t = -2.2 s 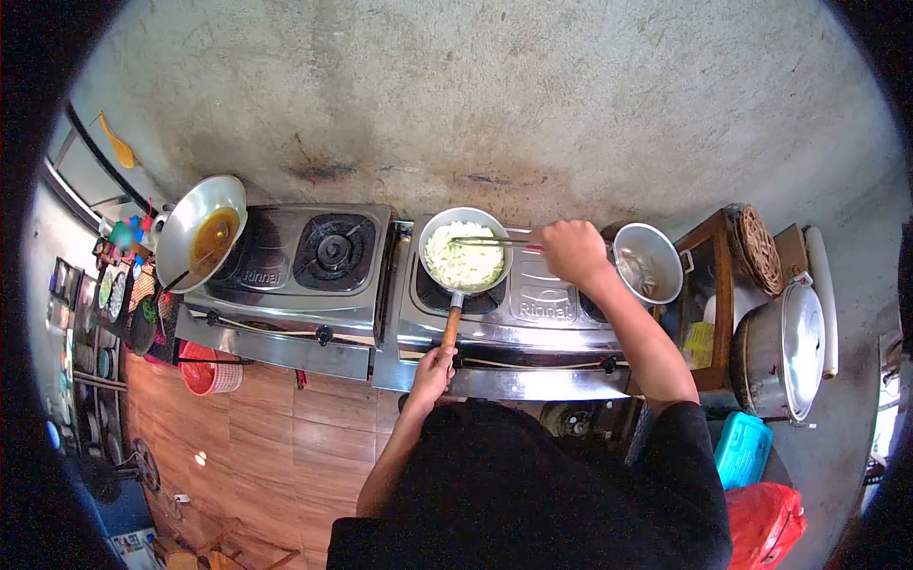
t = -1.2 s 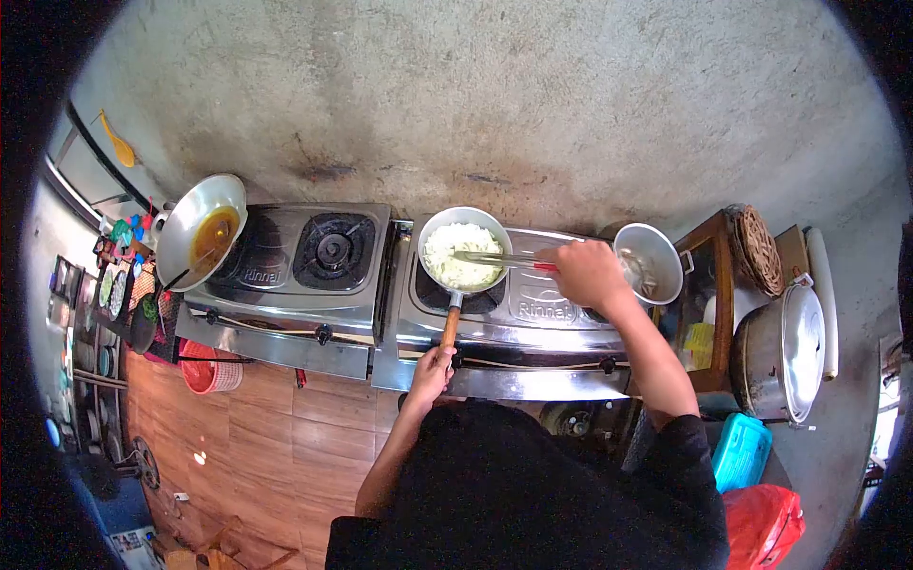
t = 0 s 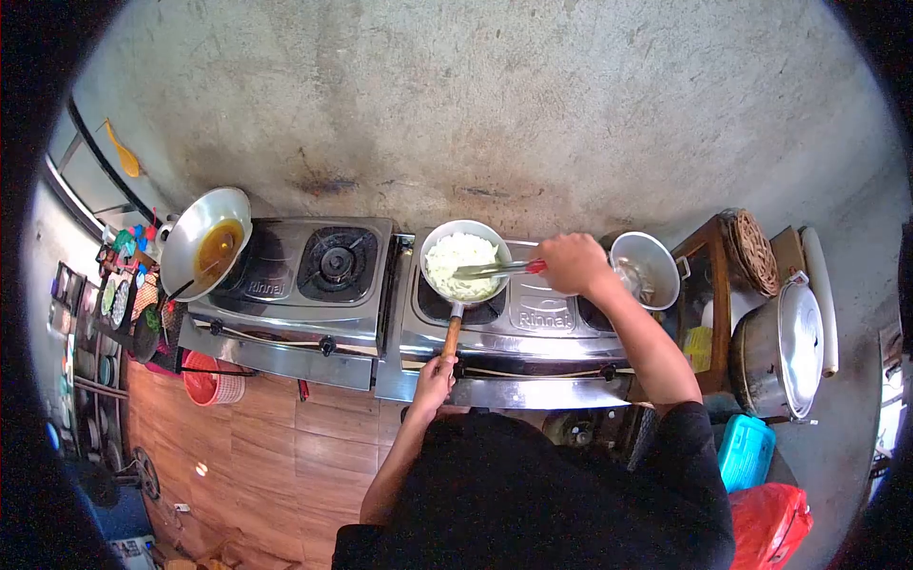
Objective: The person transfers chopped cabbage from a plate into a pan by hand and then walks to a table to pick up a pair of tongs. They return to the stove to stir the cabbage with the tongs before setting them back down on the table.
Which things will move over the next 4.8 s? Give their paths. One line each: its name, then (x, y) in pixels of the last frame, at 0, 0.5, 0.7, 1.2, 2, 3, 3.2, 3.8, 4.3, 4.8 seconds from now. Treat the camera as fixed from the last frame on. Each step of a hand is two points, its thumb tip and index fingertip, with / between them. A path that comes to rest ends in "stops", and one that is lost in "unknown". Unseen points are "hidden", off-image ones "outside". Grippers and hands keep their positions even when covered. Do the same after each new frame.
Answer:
metal tongs with red grips: (515, 268) (526, 267) (502, 255) (505, 244) (526, 262) (511, 287) (522, 285) (521, 298) (526, 275) (513, 281)
right hand: (551, 272)/(551, 264) (559, 272)/(557, 267) (540, 264)/(539, 255) (536, 254)/(538, 247) (550, 283)/(549, 279) (545, 307)/(543, 302) (543, 297)/(543, 292) (542, 313)/(542, 306) (553, 287)/(553, 283) (542, 298)/(538, 290)

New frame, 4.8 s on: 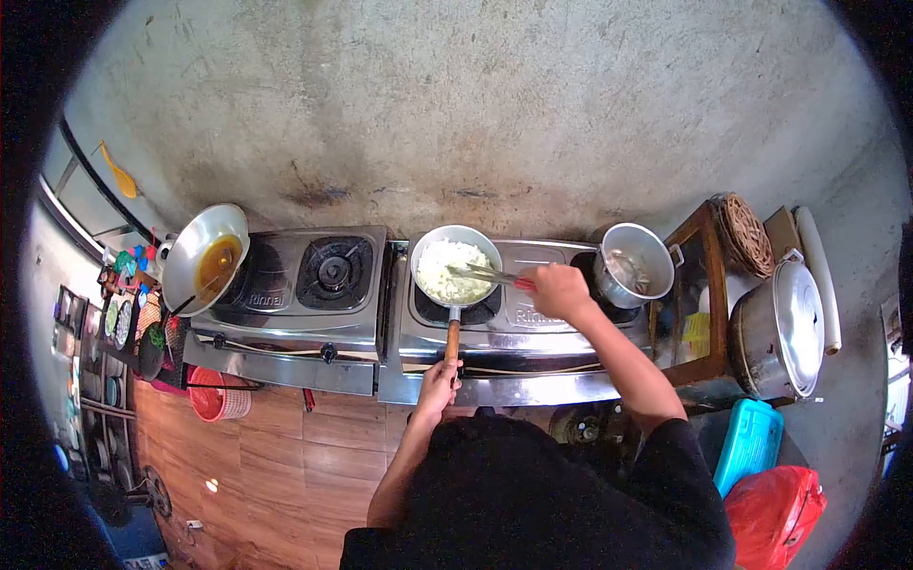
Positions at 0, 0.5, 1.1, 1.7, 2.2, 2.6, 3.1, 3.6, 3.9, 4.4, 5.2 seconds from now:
metal tongs with red grips: (505, 278) (494, 283) (487, 270) (504, 279) (513, 275) (497, 278) (493, 264) (513, 276) (508, 272) (503, 280) (512, 262)
right hand: (534, 293)/(530, 286) (516, 299)/(521, 288) (512, 284)/(516, 272) (527, 291)/(529, 282) (541, 291)/(539, 279) (520, 293)/(524, 281) (515, 281)/(519, 263) (546, 289)/(543, 273) (531, 283)/(536, 275) (525, 293)/(526, 283) (546, 272)/(547, 268)

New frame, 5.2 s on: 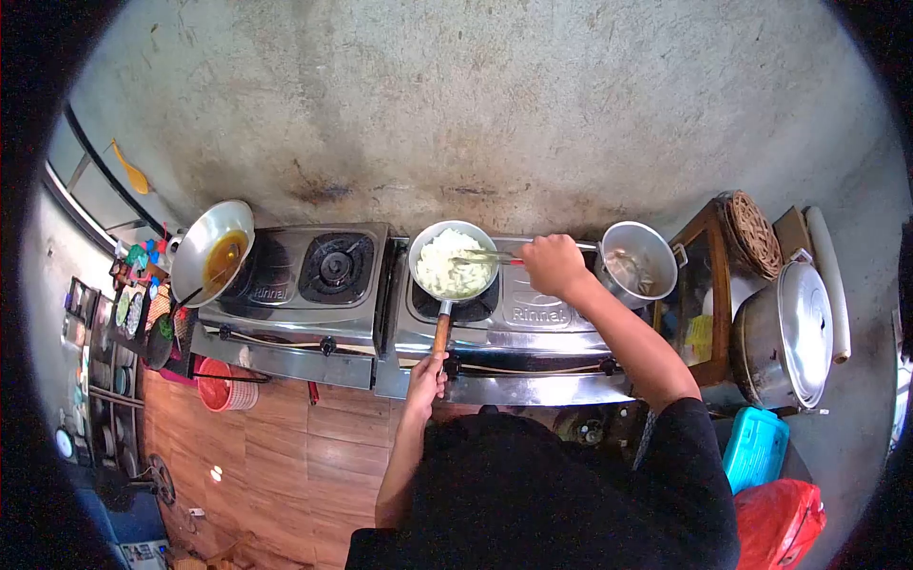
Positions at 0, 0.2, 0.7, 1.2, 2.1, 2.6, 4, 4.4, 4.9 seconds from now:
metal tongs with red grips: (502, 258) (505, 252) (503, 250) (513, 251) (509, 271) (495, 287) (509, 275) (485, 273) (483, 264)
right hand: (537, 269)/(538, 265) (538, 260)/(537, 255) (534, 259)/(533, 252) (545, 253)/(544, 247) (535, 279)/(545, 271) (527, 302)/(522, 294) (531, 281)/(528, 275) (513, 280)/(514, 272) (511, 270)/(507, 262)

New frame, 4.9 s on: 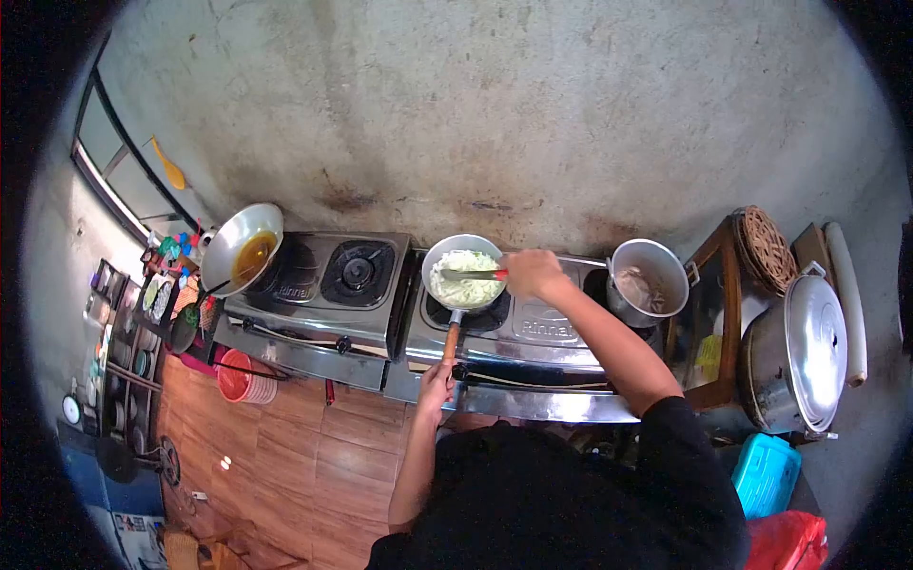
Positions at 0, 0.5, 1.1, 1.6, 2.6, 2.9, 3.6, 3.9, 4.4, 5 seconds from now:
metal tongs with red grips: (489, 274) (496, 274) (466, 298) (482, 278) (477, 282) (490, 286) (492, 261) (486, 274) (479, 274) (494, 272)
right hand: (515, 279)/(513, 273) (527, 282)/(533, 277) (498, 322)/(505, 311) (516, 298)/(527, 292) (507, 305)/(514, 291) (527, 308)/(526, 298) (522, 284)/(531, 266) (521, 293)/(520, 286) (513, 292)/(502, 276) (525, 299)/(526, 284)

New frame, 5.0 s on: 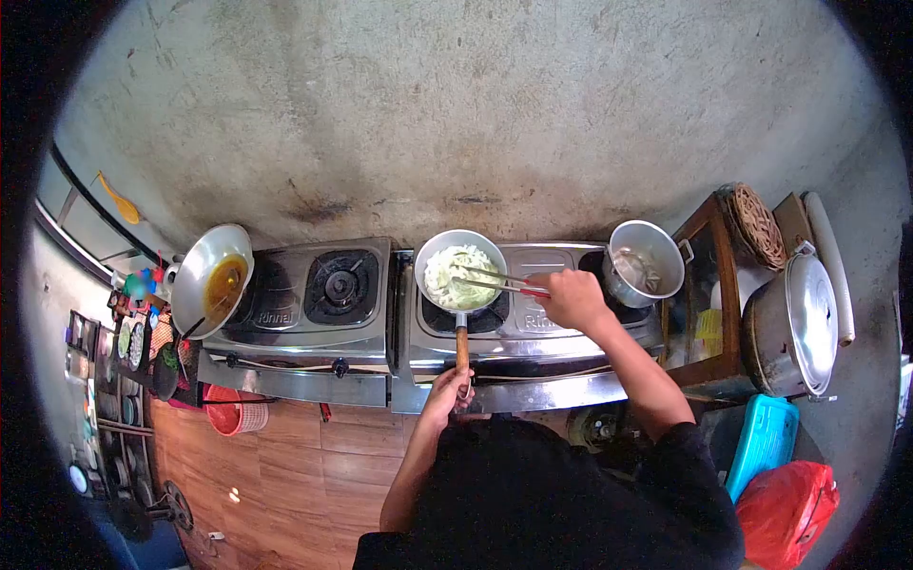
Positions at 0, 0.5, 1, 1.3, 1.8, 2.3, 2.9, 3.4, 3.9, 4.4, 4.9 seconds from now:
metal tongs with red grips: (514, 284) (522, 280) (510, 291) (509, 293) (497, 291) (507, 299) (463, 407) hidden hidden hidden hidden
small saucepan with wooden handle: (459, 272) (463, 273) (459, 277) (459, 278) (459, 278) (460, 278) (405, 392) hidden hidden hidden hidden
left hand: (465, 369)/(473, 374) (467, 353)/(468, 374) (441, 354)/(435, 377) (440, 354)/(435, 376) (442, 354)/(439, 378) (430, 362)/(441, 375) (421, 520)/(388, 506) outside outside outside unknown
right hand: (540, 302)/(538, 285) (555, 291)/(553, 286) (535, 305)/(533, 293) (534, 307)/(536, 294) (520, 309)/(520, 292) (524, 326)/(535, 292) (377, 484)/(357, 499) outside outside unknown

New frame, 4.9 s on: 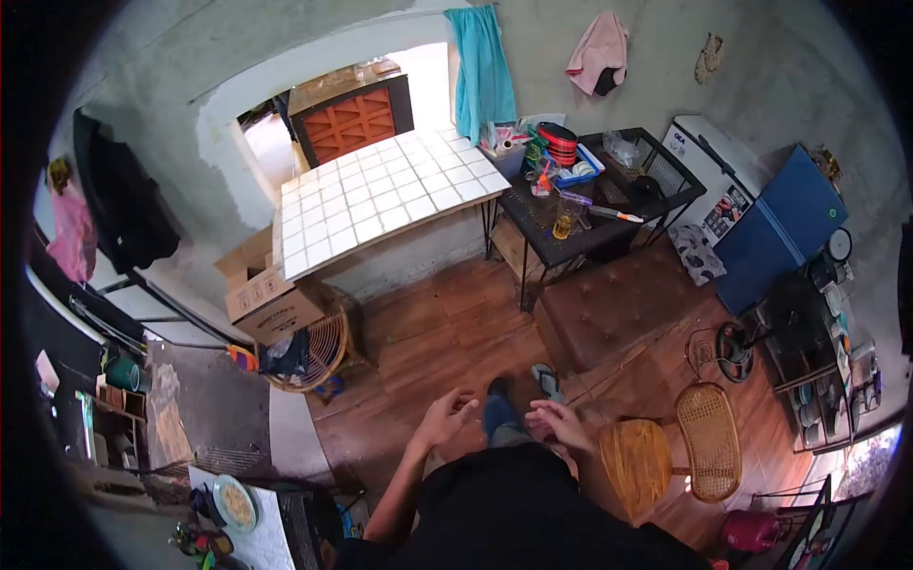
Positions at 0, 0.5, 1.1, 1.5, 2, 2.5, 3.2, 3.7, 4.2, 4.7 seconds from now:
left hand: (476, 403)/(471, 392) (448, 272)/(449, 275) (462, 167)/(467, 172) (484, 145)/(487, 153) (491, 142)/(493, 149) stops
right hand: (540, 411)/(533, 405) (503, 215)/(500, 212) (556, 134)/(558, 131) (556, 137)/(562, 127) (555, 140)/(561, 128) (555, 139)/(562, 127) (555, 140)/(561, 129) (552, 138)/(555, 124) stops

